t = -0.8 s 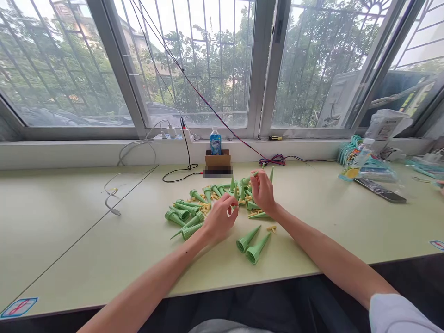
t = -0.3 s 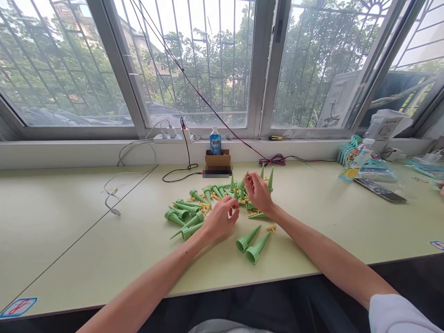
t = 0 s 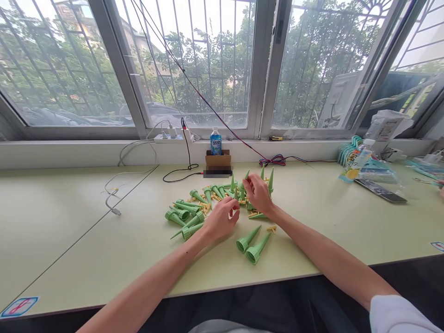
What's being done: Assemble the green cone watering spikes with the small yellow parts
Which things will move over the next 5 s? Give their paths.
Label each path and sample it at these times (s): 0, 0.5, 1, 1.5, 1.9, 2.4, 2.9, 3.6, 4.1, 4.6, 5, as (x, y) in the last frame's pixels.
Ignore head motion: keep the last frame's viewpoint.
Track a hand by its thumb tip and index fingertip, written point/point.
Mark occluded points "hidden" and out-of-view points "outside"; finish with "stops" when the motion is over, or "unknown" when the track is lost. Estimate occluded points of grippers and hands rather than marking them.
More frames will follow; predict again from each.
green cone watering spike: hidden hidden hidden hidden hidden (214, 191) (213, 197) (224, 206) (226, 203) (226, 202) (224, 197)
left hand: (236, 212)/(238, 214) (237, 212)/(238, 215) (220, 200)/(219, 193) (218, 205)/(216, 202) (216, 201)/(215, 207) (217, 197)/(218, 199) (217, 188)/(218, 191) (227, 194)/(219, 203) (227, 202)/(220, 209) (224, 205)/(222, 208) (226, 198)/(222, 204)
right hand: (245, 180)/(248, 186) (243, 183)/(247, 190) (249, 182)/(251, 178) (221, 222)/(217, 224) (224, 220)/(218, 222) (225, 219)/(221, 222) (225, 219)/(221, 222) (230, 210)/(229, 213) stops

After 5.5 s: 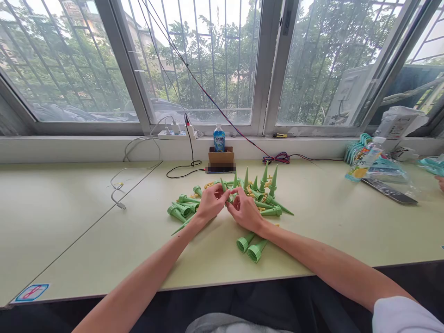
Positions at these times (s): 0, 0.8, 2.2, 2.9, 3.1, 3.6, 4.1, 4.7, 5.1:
right hand: (229, 204)/(230, 196) (227, 203)/(226, 200) (227, 207)/(226, 201) (228, 206)/(228, 206) (228, 207)/(228, 207) (228, 208)/(228, 209) (229, 208)/(229, 209) (229, 206)/(228, 206) (228, 205)/(227, 203)

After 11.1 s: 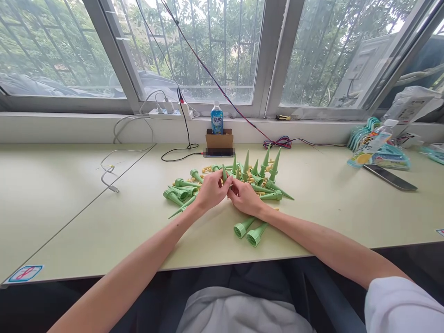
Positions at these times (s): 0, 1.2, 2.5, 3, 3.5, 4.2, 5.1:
left hand: (233, 177)/(229, 184) (234, 180)/(224, 188) stops

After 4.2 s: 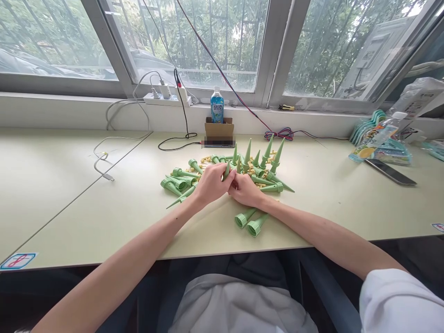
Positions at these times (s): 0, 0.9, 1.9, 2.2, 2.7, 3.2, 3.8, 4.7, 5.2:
left hand: (234, 171)/(224, 180) (233, 171)/(221, 180) (235, 171)/(223, 180) (235, 172)/(222, 180) (234, 170)/(225, 178) (234, 170)/(229, 176) (233, 177)/(227, 183) (234, 169)/(227, 167) (231, 169)/(225, 175)
right hand: (228, 187)/(232, 188) (227, 186)/(230, 188) (227, 187)/(231, 189) (226, 187)/(232, 190) (226, 182)/(227, 187) (225, 181)/(226, 183) (235, 171)/(236, 174) (243, 160)/(242, 167) (247, 157)/(245, 165)

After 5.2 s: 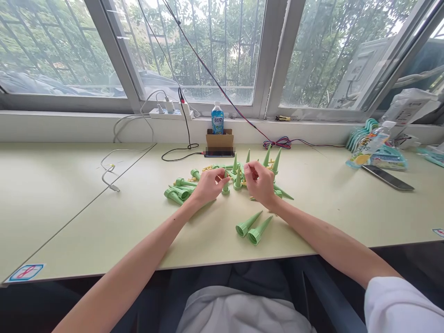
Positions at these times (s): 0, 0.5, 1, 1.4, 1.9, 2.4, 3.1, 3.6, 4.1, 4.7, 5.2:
green cone watering spike: (225, 185) (225, 185) (225, 185) (225, 185) (225, 185) (225, 185) (225, 185) (225, 185) (225, 185) (224, 180) (221, 175)
small yellow valve part: hidden hidden hidden hidden hidden (219, 178) (230, 173) (234, 172) (238, 170) (232, 175) (227, 178)
left hand: (232, 178)/(227, 184) (218, 179)/(216, 184) (213, 188)/(215, 189) (213, 174)/(216, 174) (215, 188)/(216, 189) (217, 177)/(216, 181) (230, 175)/(229, 177) (225, 169)/(223, 164) (232, 180)/(227, 166) (231, 176)/(226, 184) (227, 167)/(222, 177)
right hand: (247, 167)/(246, 174) (243, 170)/(242, 177) (238, 176)/(237, 182) (234, 179)/(234, 184) (231, 181)/(231, 187) (228, 188)/(227, 192) (231, 178)/(230, 176) (235, 173)/(235, 178) (241, 171)/(238, 174) (233, 176)/(234, 177) (230, 180)/(227, 180)

